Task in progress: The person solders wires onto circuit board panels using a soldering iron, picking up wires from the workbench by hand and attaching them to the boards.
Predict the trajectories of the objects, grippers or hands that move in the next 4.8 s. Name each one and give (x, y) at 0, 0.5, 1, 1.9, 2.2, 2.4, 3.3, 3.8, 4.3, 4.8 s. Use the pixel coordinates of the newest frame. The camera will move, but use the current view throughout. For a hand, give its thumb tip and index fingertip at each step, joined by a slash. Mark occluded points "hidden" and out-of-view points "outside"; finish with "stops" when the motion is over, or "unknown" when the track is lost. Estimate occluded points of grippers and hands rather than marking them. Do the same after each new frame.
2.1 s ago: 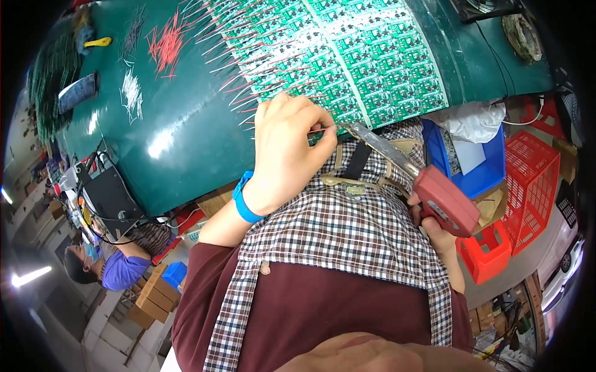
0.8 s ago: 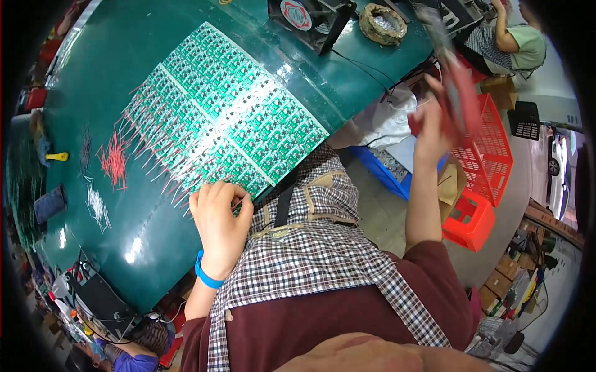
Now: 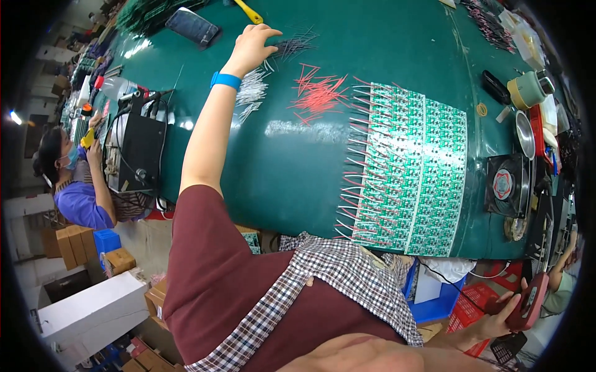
red soldering gun: (532, 298) (527, 302) (523, 306) (516, 310) (518, 311) (516, 318) (443, 184) (466, 137) (447, 134) (462, 138)
small bunch of black wires: hidden (295, 44) (302, 32) (279, 49) (285, 117) (286, 119) (413, 187) (429, 165) (422, 177) (442, 144)
left hand: (274, 45)/(279, 33) (286, 46)/(288, 40) (294, 32)/(295, 27) (282, 52)/(287, 54) (287, 122)/(290, 119) (288, 124)/(290, 122) (427, 179)/(427, 187) (433, 166)/(435, 164) (432, 167)/(435, 170) (444, 148)/(446, 155)
right hand: (521, 293)/(530, 283) (514, 300)/(521, 292) (513, 303)/(517, 294) (505, 306)/(513, 301) (506, 307)/(516, 301) (503, 313)/(517, 305) (444, 196)/(455, 162) (447, 175)/(454, 144) (439, 170)/(461, 118) (431, 171)/(478, 130)

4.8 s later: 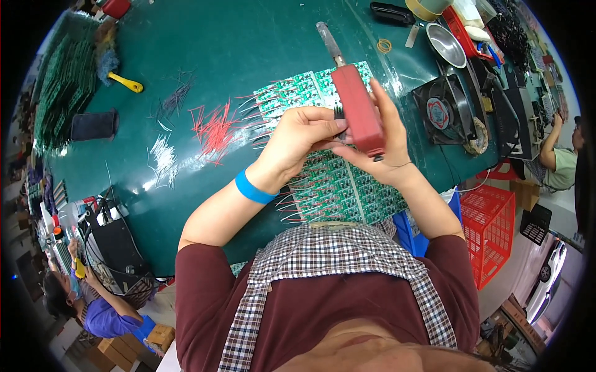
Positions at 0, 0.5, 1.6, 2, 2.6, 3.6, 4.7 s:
red soldering gun: (355, 100) (360, 117) (380, 97) (381, 99) (386, 96) (387, 108) (396, 116)
small bunch of black wires: (339, 115) (327, 130) (291, 84) (291, 84) hidden (295, 91) hidden
left hand: (342, 119)/(350, 121) (329, 130)/(335, 134) (280, 100)/(289, 88) (280, 100)/(289, 87) (283, 100)/(285, 91) (284, 109)/(294, 94) (289, 119)/(299, 104)
right hand: (338, 149)/(368, 83) (366, 130)/(355, 92) (370, 120)/(370, 101) (371, 119)/(373, 102) (377, 119)/(377, 98) (381, 128)/(377, 112) (391, 137)/(385, 120)

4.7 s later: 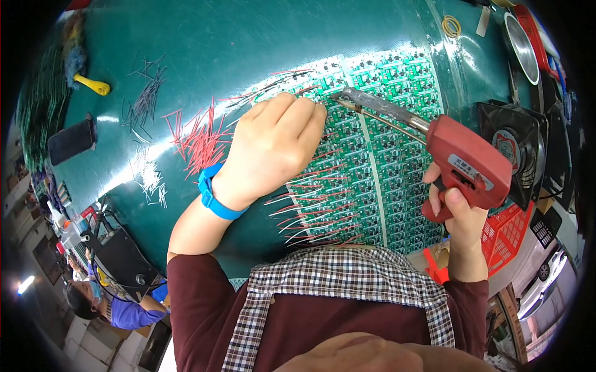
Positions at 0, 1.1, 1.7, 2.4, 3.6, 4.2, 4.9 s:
red soldering gun: (461, 154) (468, 161) (458, 172) (456, 171) (478, 169) (466, 207) (458, 197)
small bunch of black wires: hidden hidden (330, 117) (326, 117) hidden hidden (318, 131)
left hand: (303, 131)/(319, 109) (306, 129)/(322, 106) (311, 145)/(319, 128) (309, 143)/(328, 121) (330, 161)/(322, 152) (328, 145)/(318, 140) (306, 153)/(315, 140)
right hand: (448, 190)/(442, 149) (457, 196)/(453, 151) (446, 206)/(439, 170) (442, 206)/(436, 175) (460, 200)/(448, 189) (353, 107)/(305, 60) (444, 231)/(445, 185)

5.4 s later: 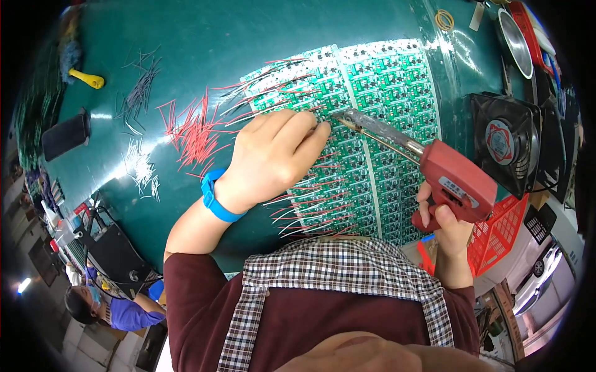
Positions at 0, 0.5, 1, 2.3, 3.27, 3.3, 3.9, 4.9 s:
red soldering gun: (451, 174) (448, 178) (446, 180) (447, 197) (449, 214) (447, 213) (439, 214) (436, 226)
small bunch of black wires: (322, 119) (325, 120) (324, 120) (329, 135) (332, 150) (331, 150) (335, 151) (339, 164)
left hand: (308, 141)/(325, 124) (311, 143)/(323, 126) (307, 142)/(321, 126) (315, 158)/(328, 142) (316, 170)/(334, 153) (317, 172)/(334, 156) (316, 171)/(332, 154) (321, 183)/(337, 168)
right hand: (441, 209)/(434, 169) (435, 213)/(432, 177) (434, 213)/(430, 176) (434, 230)/(426, 194) (434, 244)/(430, 202) (430, 245)/(427, 204) (419, 246)/(421, 210) (418, 256)/(417, 223)

